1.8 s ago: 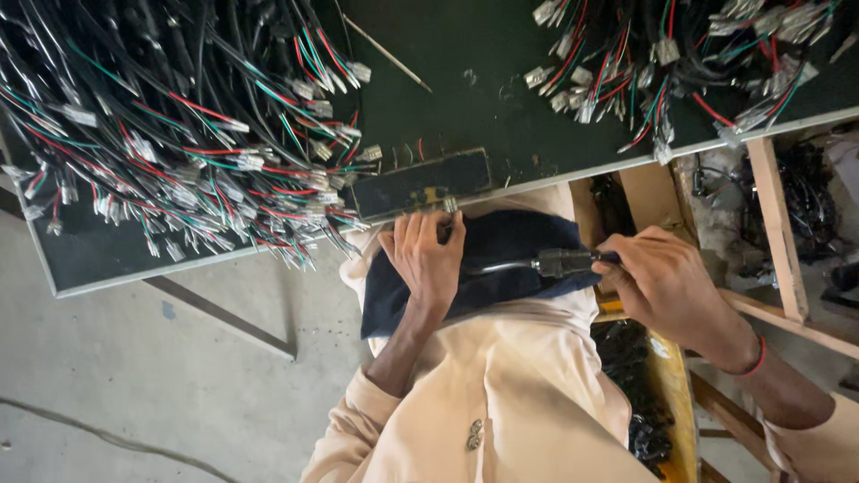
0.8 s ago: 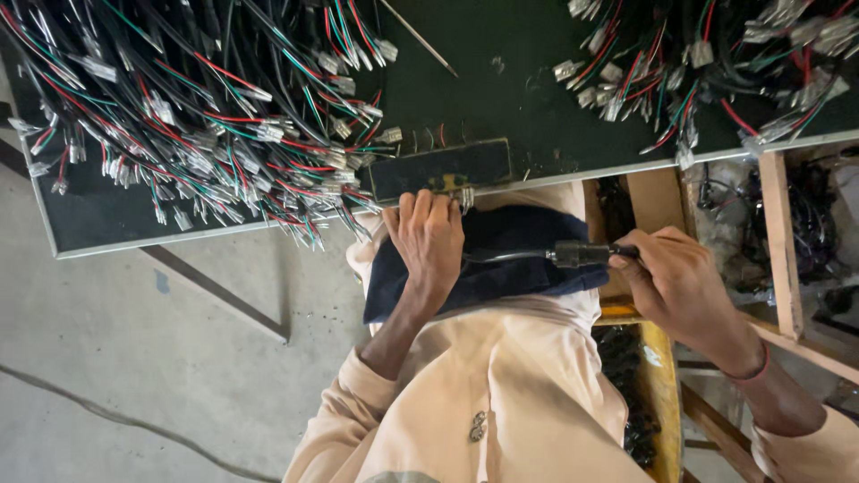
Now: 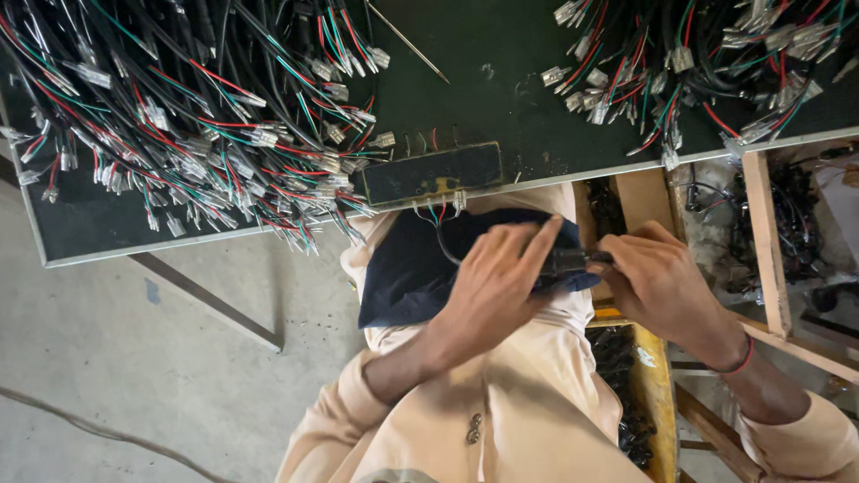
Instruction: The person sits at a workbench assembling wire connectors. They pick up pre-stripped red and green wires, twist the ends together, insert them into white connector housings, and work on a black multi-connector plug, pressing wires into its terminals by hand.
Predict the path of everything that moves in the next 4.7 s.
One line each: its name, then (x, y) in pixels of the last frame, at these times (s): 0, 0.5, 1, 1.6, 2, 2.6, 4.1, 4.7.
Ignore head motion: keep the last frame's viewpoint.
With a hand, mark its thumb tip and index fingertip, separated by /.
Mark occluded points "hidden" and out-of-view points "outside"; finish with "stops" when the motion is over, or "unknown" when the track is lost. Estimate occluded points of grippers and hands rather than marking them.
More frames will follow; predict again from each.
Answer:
black cylindrical ignition switch with cable: (561, 262) (561, 260) (559, 262) (560, 257) (558, 264) (557, 261) (554, 269) (547, 271)
key with black head: (601, 258) (600, 255) (596, 264) (600, 252) (595, 266) (593, 259) (590, 268) (583, 269)
left hand: (553, 283)/(542, 235) (541, 263)/(543, 255) (550, 271)/(544, 253) (542, 258)/(543, 249) (540, 270)/(545, 251) (539, 261)/(542, 251) (534, 273)/(541, 255) (551, 273)/(533, 267)
right hand: (605, 267)/(608, 259) (591, 260)/(599, 273) (603, 275)/(597, 257) (590, 261)/(598, 270) (598, 279)/(599, 263) (585, 268)/(596, 261) (588, 283)/(593, 273) (581, 284)/(585, 275)

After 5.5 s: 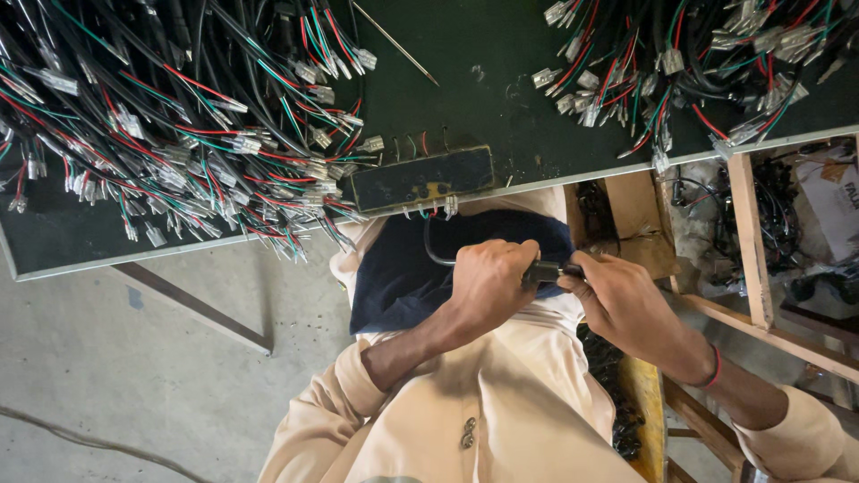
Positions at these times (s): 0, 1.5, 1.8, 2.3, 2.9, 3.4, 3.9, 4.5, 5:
key with black head: (572, 270) (568, 268) (567, 277) (565, 266) (558, 260) (553, 270) (553, 270) (554, 266) (561, 269)
right hand: (565, 283)/(575, 274) (560, 279)/(571, 277) (559, 287)/(572, 277) (556, 277)/(563, 255) (553, 271)/(567, 274) (547, 280)/(560, 269) (548, 279)/(557, 268) (548, 274)/(559, 269) (562, 281)/(571, 269)

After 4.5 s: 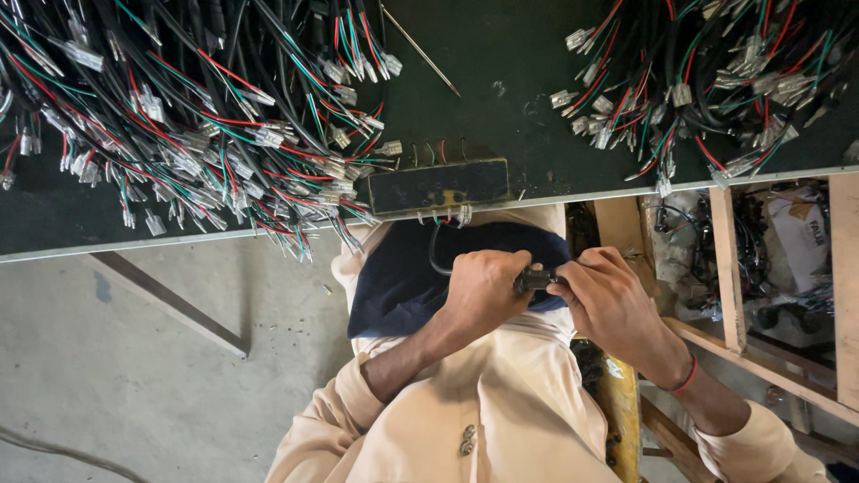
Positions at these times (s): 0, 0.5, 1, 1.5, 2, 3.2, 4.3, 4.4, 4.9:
left hand: (534, 280)/(517, 276) (532, 289)/(522, 279) (527, 263)/(505, 274) (529, 270)/(513, 275) (518, 285)/(515, 272) stops
right hand: (553, 288)/(565, 285) (567, 296)/(576, 285) (583, 288)/(592, 281) (565, 292)/(581, 288) (548, 277)/(556, 311) (547, 288)/(558, 280) stops

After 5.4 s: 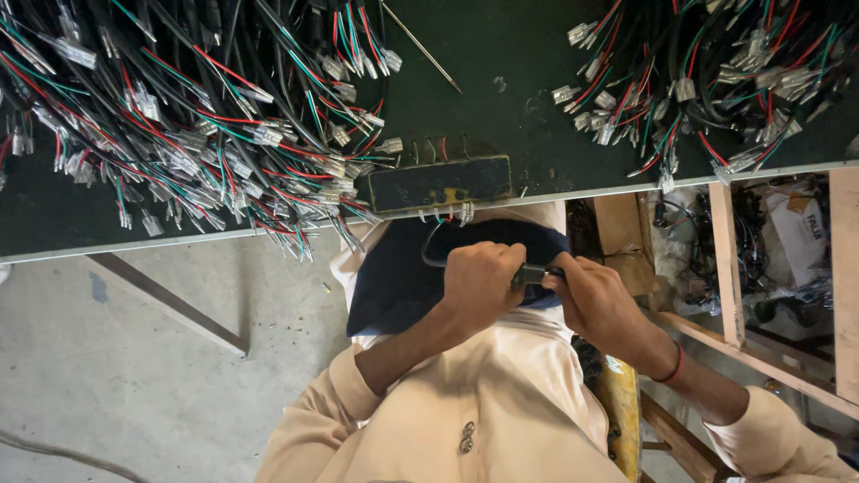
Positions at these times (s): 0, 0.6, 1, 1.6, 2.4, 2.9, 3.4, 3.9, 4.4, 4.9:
black cylindrical ignition switch with cable: (525, 274) (519, 270) (513, 261) (516, 263) (519, 273) (519, 268) stops
key with black head: (556, 272) (549, 267) (543, 254) (545, 256) (548, 273) (547, 268) (543, 274) (544, 265) stops
right hand: (547, 282)/(561, 277) (543, 277)/(554, 270) (537, 265)/(545, 259) (536, 267)/(546, 261) (546, 277)/(549, 284) (548, 270)/(553, 269) (542, 283)/(556, 278) (540, 273)/(547, 272) (536, 278)/(557, 280) (538, 275)/(549, 268)

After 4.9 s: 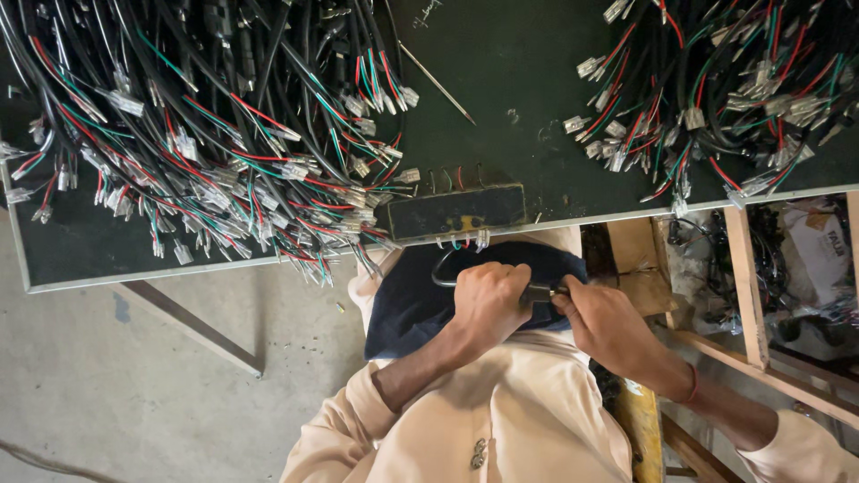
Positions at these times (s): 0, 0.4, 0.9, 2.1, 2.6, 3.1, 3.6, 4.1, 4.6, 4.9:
black cylindrical ignition switch with cable: (532, 293) (531, 291) (529, 296) (516, 349) (539, 359) (544, 385) (542, 373) (547, 336) (545, 329) (540, 327)
key with black head: (561, 290) (562, 290) (556, 292) hidden hidden hidden hidden (574, 334) (575, 322) (567, 324)
left hand: (526, 298)/(516, 290) (525, 294)/(518, 289) (523, 300)/(518, 290) (520, 368)/(532, 318) (533, 369)/(556, 345) (519, 390)/(557, 370) (516, 379)/(548, 362) (534, 352)/(547, 326) (552, 343)/(538, 325) (546, 340)/(538, 322)
right hand: (556, 301)/(567, 294) (558, 299)/(570, 298) (550, 305)/(559, 281) (494, 240)/(489, 251) (486, 246)/(477, 252) (476, 255)/(475, 257) (474, 253)/(472, 255) (570, 346)/(558, 317) (579, 342)/(572, 317) (566, 333)/(571, 322)

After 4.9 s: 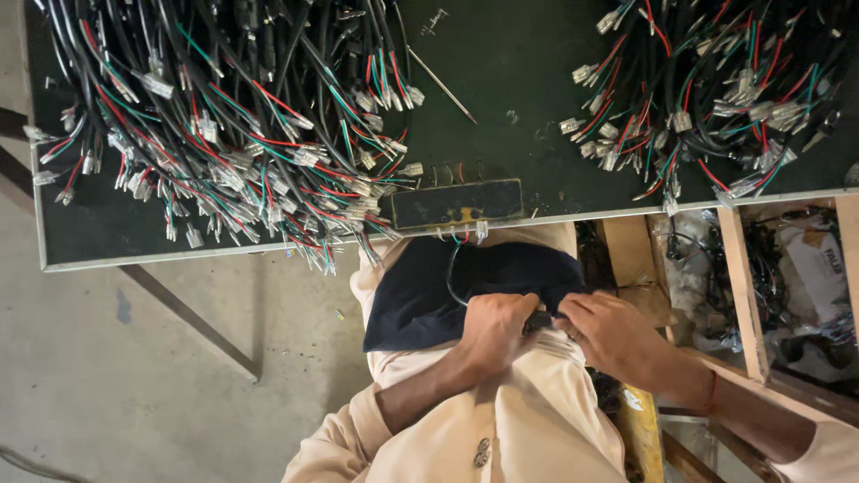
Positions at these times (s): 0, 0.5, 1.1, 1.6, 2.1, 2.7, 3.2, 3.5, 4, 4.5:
black cylindrical ignition switch with cable: (534, 321) (532, 321) (537, 322) (532, 322) (533, 321) (532, 329) (528, 327) (525, 332) (528, 341) (522, 328)
left hand: (540, 334)/(532, 315) (534, 335)/(528, 320) (533, 336)/(529, 321) (544, 331)/(533, 317) (536, 331)/(533, 314) (540, 324)/(526, 324) (536, 327)/(522, 322) (528, 333)/(523, 321) (529, 347)/(523, 331) (524, 333)/(521, 317)
right hand: (560, 327)/(565, 317) (558, 330)/(561, 318) (563, 319)/(570, 341) (559, 333)/(560, 320) (560, 296)/(565, 325) (523, 218)/(522, 236) (490, 235)/(485, 246) (479, 238)/(472, 243) (467, 246)/(465, 252) (461, 240)/(460, 246)

